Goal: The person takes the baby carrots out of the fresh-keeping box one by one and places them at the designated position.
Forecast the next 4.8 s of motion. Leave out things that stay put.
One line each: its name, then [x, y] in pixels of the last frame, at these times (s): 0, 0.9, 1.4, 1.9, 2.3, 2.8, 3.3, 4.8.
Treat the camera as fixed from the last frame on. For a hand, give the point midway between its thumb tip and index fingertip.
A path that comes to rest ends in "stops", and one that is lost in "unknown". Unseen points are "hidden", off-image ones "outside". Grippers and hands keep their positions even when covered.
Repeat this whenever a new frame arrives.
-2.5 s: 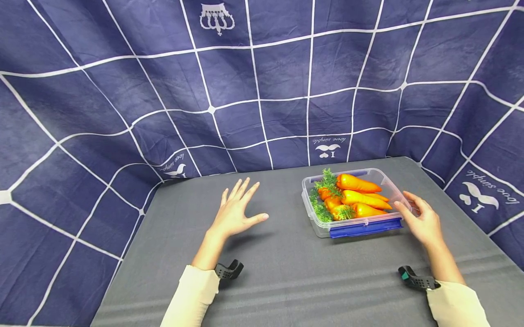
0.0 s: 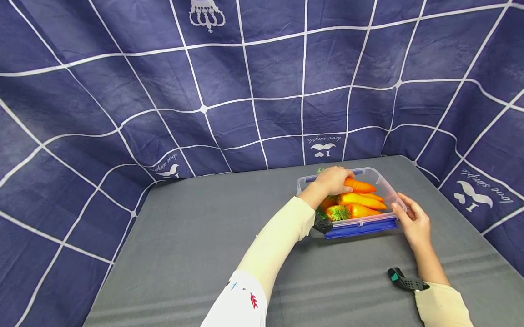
orange carrot with green leaves: [355, 185] [349, 174] [333, 162] [306, 161] [292, 167] [283, 180] [279, 193] [290, 212]
left hand: [354, 185] [345, 176] [329, 166] [304, 163] [290, 168] [281, 180] [277, 194] [291, 210]

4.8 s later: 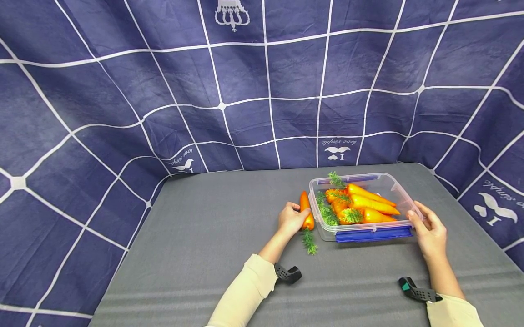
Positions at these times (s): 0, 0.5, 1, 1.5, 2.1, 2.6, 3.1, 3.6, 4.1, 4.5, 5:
yellow-orange carrot with green leaves: [373, 204] [373, 204] [373, 204] [373, 204] [373, 204] [373, 204] [371, 204] [370, 203] [370, 203] [368, 201] [363, 189]
left hand: [303, 211] [303, 210] [297, 195] [313, 179] [348, 181] [365, 190] [364, 200] [362, 203] [361, 203] [358, 203] [353, 192]

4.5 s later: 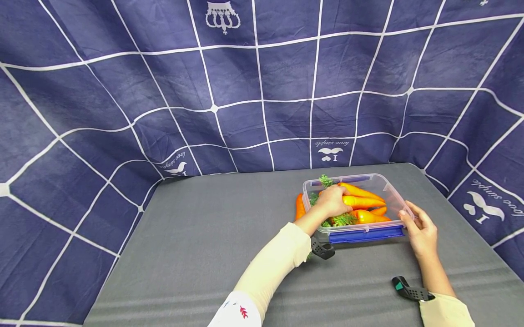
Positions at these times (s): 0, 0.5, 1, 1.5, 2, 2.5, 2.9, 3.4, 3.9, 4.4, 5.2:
yellow-orange carrot with green leaves: [360, 202] [355, 189] [345, 177] [328, 165] [312, 169] [301, 174] [294, 181] [287, 195] [286, 207] [287, 209] [288, 213]
left hand: [351, 203] [346, 193] [338, 187] [323, 180] [309, 184] [296, 190] [290, 195] [284, 209] [284, 217] [284, 220] [285, 222]

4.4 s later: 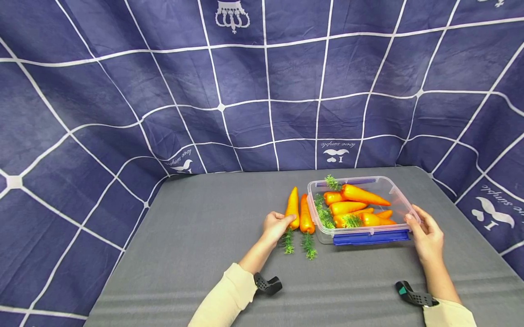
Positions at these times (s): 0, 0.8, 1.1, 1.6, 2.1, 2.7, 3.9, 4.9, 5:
left hand: [289, 220] [289, 222] [289, 220] [289, 205] [306, 196] [334, 197] [369, 215] [368, 224] [368, 224]

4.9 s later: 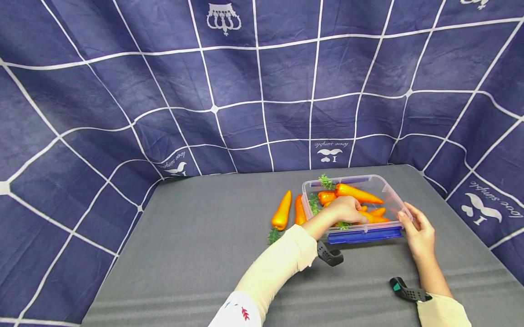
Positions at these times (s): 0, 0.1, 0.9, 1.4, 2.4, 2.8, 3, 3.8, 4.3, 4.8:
orange carrot with green leaves: [369, 218] [369, 218] [369, 212] [364, 196] [349, 184] [332, 187] [327, 189] [289, 194] [272, 202] [268, 207]
left hand: [362, 222] [361, 222] [363, 215] [354, 200] [337, 195] [323, 198] [317, 199] [280, 207] [265, 215] [261, 218]

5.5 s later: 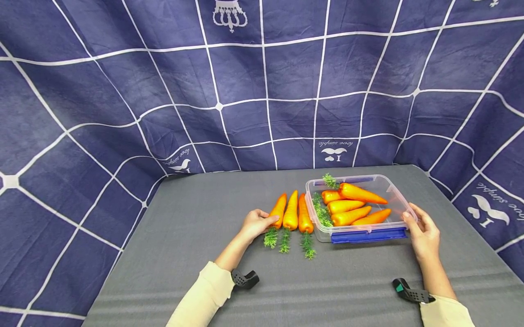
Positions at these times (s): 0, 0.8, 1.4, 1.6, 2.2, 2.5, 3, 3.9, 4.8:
orange carrot with green leaves: [361, 193] [361, 193] [361, 193] [361, 193] [363, 194] [364, 195] [367, 198] [349, 168] [309, 169]
left hand: [271, 221] [278, 208] [322, 190] [337, 190] [355, 189] [355, 189] [349, 196] [340, 181] [304, 181]

